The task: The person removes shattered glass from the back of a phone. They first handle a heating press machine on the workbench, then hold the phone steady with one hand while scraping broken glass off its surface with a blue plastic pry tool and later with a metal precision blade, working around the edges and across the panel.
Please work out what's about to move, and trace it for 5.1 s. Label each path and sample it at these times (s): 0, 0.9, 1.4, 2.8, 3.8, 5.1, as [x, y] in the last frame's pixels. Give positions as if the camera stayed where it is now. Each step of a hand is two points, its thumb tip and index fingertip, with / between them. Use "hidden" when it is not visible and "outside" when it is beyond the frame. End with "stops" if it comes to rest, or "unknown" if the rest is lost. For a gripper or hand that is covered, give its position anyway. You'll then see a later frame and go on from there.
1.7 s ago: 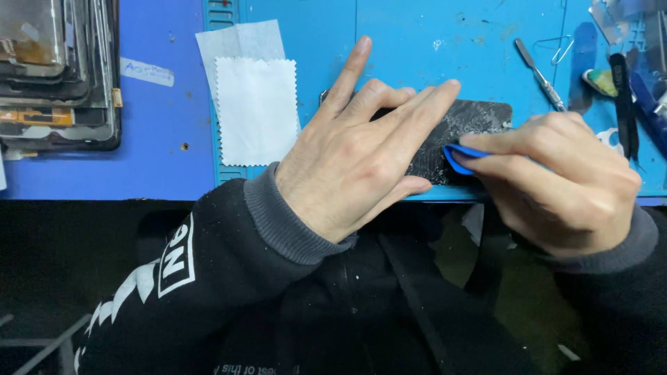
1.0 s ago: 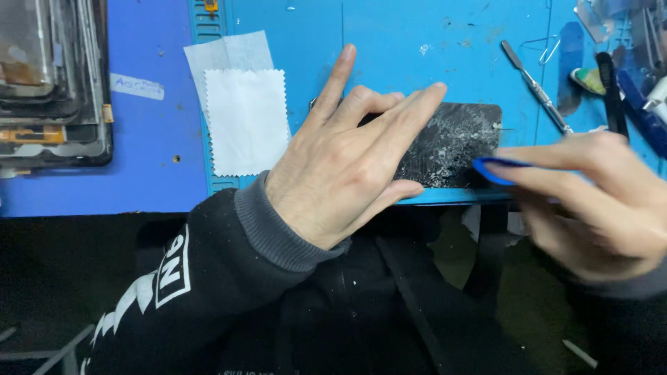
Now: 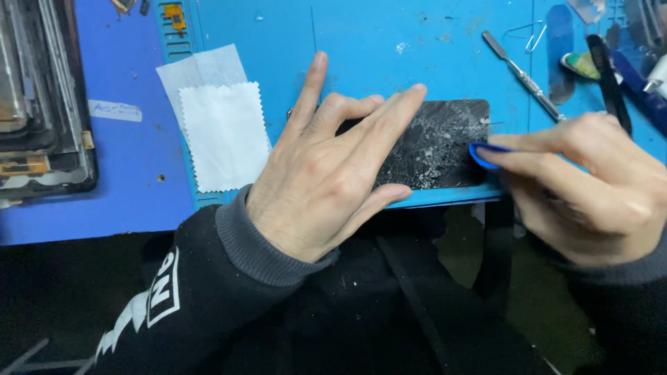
cracked black phone panel: [395, 147] [395, 152] [403, 138] [387, 126] [385, 132] [392, 145]
blue plastic pry tool: [488, 153] [492, 160] [575, 94] [497, 159] [489, 137] [550, 163]
left hand: [402, 200]/[413, 85] [402, 201]/[416, 90] [410, 185]/[459, 115] [451, 220]/[454, 153] [437, 178]/[445, 151] [448, 188]/[454, 178]
right hand: [509, 175]/[481, 152] [503, 162]/[492, 150] [565, 121]/[575, 102] [485, 167]/[494, 147] [484, 146]/[490, 132] [537, 172]/[553, 161]

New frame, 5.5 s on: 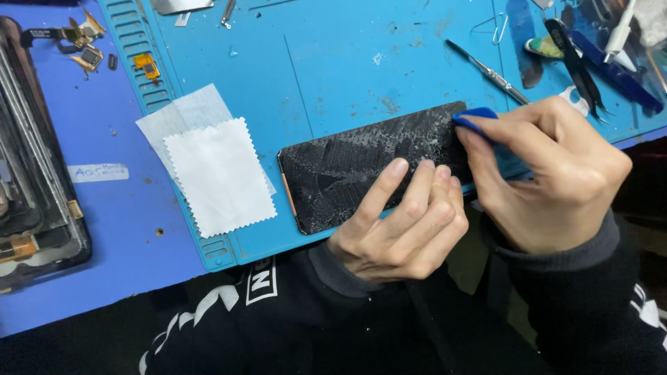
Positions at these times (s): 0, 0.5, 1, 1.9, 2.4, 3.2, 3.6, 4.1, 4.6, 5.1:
blue plastic pry tool: [475, 119] [487, 142] [476, 121] [490, 113] [497, 144] [487, 118] [540, 131] [494, 122] [496, 104] [500, 124]
left hand: [443, 196]/[446, 187] [432, 191]/[433, 197] [438, 191]/[438, 195] [442, 190]/[437, 198] [444, 190]/[441, 195] stops
right hand: [473, 133]/[482, 119] [480, 148]/[487, 131] [472, 136]/[477, 122] [482, 129]/[495, 120] [482, 141]/[494, 126] [480, 123]/[497, 107] [514, 136]/[535, 136] [483, 123]/[496, 119] [485, 114]/[499, 103] [485, 123]/[499, 119]

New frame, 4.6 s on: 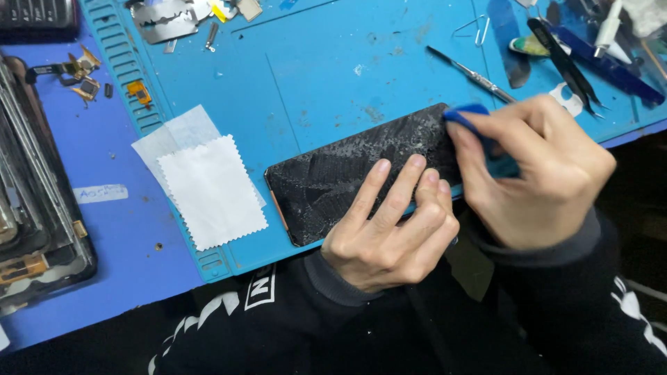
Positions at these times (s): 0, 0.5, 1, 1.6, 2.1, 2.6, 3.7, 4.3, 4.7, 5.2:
cracked black phone panel: [364, 174] [366, 181] [365, 174] [365, 175] [362, 177] [364, 177] [352, 182] [352, 180] [359, 178] [364, 176]
blue plastic pry tool: [467, 115] [472, 134] [480, 162] [471, 141] [448, 115] [522, 117] [412, 121] [412, 116] [420, 110] [455, 139]
left hand: [428, 198]/[428, 202] [427, 197]/[429, 200] [426, 197]/[428, 198] [426, 196]/[427, 201] [424, 199]/[427, 201] [424, 198]/[421, 209] [408, 189]/[410, 205] [408, 186]/[407, 207] [415, 194]/[412, 207] [424, 201]/[429, 198]
right hand: [459, 124]/[469, 114] [459, 133]/[469, 129] [480, 166]/[487, 151] [464, 147]/[472, 136] [446, 126]/[457, 116] [532, 142]/[525, 123] [433, 129]/[426, 113] [431, 125]/[422, 113] [438, 124]/[438, 111] [448, 163]/[446, 146]

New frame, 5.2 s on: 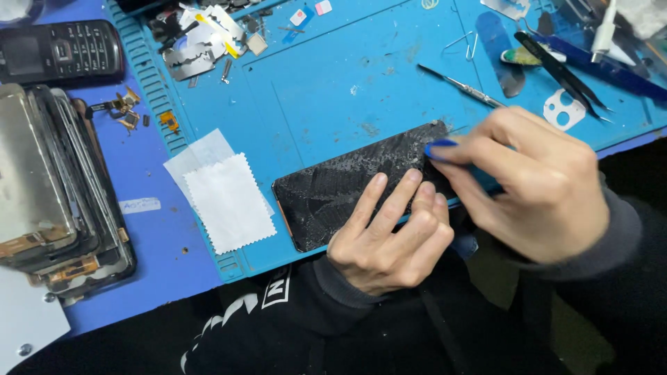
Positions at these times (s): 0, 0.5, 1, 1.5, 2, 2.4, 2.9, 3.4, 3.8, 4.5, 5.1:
cracked black phone panel: [366, 185] [370, 189] [365, 190] [368, 188] [361, 190] [364, 189] [344, 192] [329, 182] [316, 197] [350, 182] [345, 188]
blue plastic pry tool: [441, 149] [456, 147] [423, 129] [451, 141] [415, 141] [432, 137] [479, 115] [429, 135] [429, 135] [496, 100] [538, 57]
metal precision blade tool: [484, 98] [484, 98] [484, 98] [484, 98] [484, 98] [484, 98] [484, 98] [484, 98] [484, 98] [484, 98] [467, 120]
left hand: [424, 210]/[430, 207] [432, 210]/[431, 210] [426, 207]/[431, 209] [423, 204]/[429, 208] [420, 207]/[424, 212] [420, 210]/[423, 214] [397, 208]/[395, 217] [395, 216]/[389, 202] [383, 239]/[383, 215] [355, 225]/[359, 217] [413, 233]/[365, 150]
right hand: [447, 172]/[442, 155] [454, 161]/[447, 143] [433, 142]/[432, 128] [452, 153]/[445, 141] [443, 143]/[431, 136] [448, 139]/[431, 132] [501, 136]/[496, 124] [440, 158]/[439, 146] [449, 155]/[441, 147] [491, 123]/[494, 107] [474, 122]/[471, 101]

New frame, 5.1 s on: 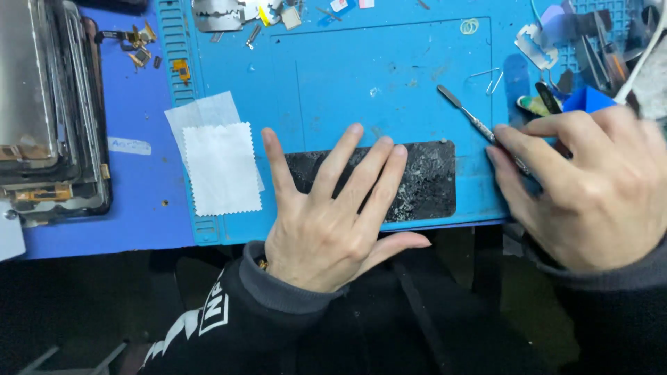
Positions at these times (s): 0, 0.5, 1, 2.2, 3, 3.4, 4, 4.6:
blue plastic pry tool: [589, 102] [576, 124] stops
metal precision blade tool: [502, 148] [479, 162] [590, 188] [547, 230] [544, 232] stops
left hand: [425, 244]/[400, 152] [418, 238]/[401, 141] [434, 240]/[404, 142] [428, 212]/[410, 143] stops
right hand: [509, 150]/[513, 129] [516, 167]/[526, 148] [577, 164]/[560, 166] [483, 185]/[507, 195] [477, 190]/[516, 199] [479, 186]/[519, 198] [481, 188]/[520, 198] [474, 186]/[513, 197]

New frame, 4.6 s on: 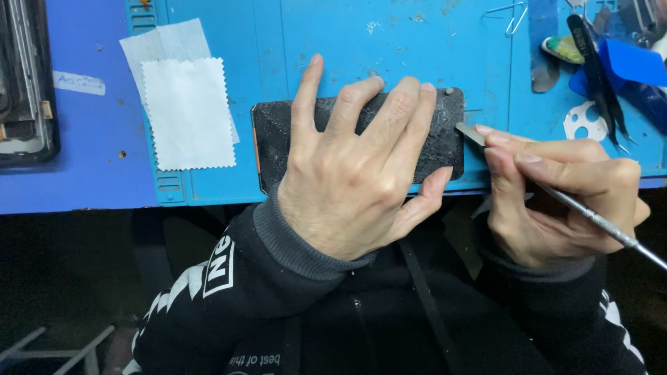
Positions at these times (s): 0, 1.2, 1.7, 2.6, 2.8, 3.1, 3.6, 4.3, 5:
metal precision blade tool: [573, 205] [567, 216] [567, 218] [567, 204] [576, 200] [565, 216] [568, 217] [570, 224] [570, 214]

